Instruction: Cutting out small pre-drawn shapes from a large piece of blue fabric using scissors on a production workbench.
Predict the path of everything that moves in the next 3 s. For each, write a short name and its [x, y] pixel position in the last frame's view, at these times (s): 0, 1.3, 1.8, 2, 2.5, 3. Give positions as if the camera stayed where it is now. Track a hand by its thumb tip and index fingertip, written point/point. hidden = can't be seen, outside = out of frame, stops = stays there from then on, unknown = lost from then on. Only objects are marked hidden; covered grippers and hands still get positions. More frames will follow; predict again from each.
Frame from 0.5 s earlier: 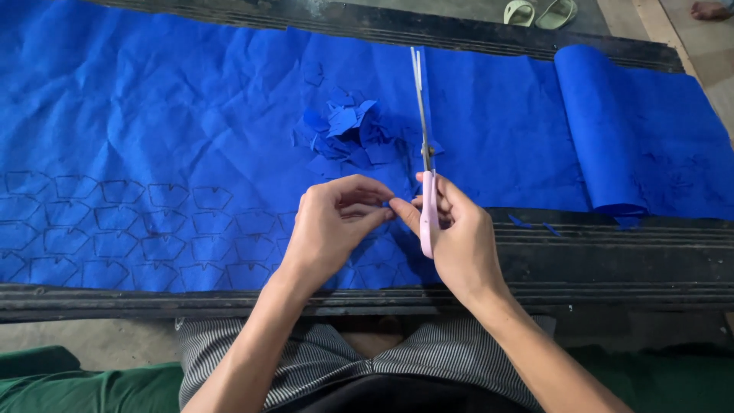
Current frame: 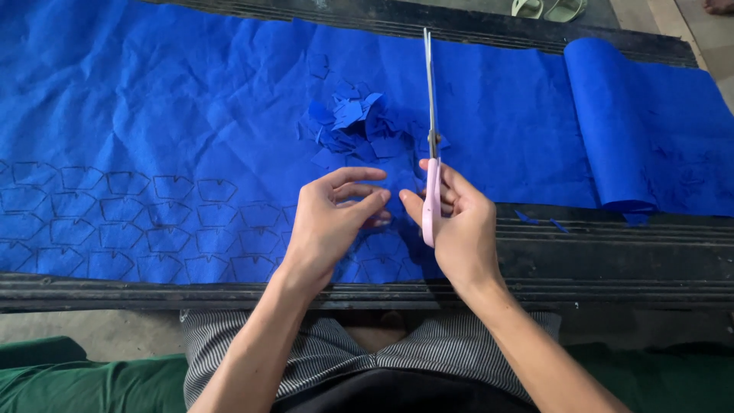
pink-handled scissors: [434, 147] [428, 164] [413, 196] [410, 197] [405, 194] [403, 183]
small blue fabric piece: [390, 193] [378, 154] [382, 138] [381, 141] [377, 144] [372, 137]
left hand: [387, 197]/[387, 176] [384, 161]/[374, 151] [387, 139]/[373, 141] [387, 145]/[379, 146] [383, 147]/[373, 147] [383, 143]/[371, 137]
right hand: [402, 196]/[419, 164] [404, 207]/[408, 195] [411, 239]/[384, 223] [406, 240]/[383, 227] [404, 233]/[381, 229] [397, 218]/[388, 223]

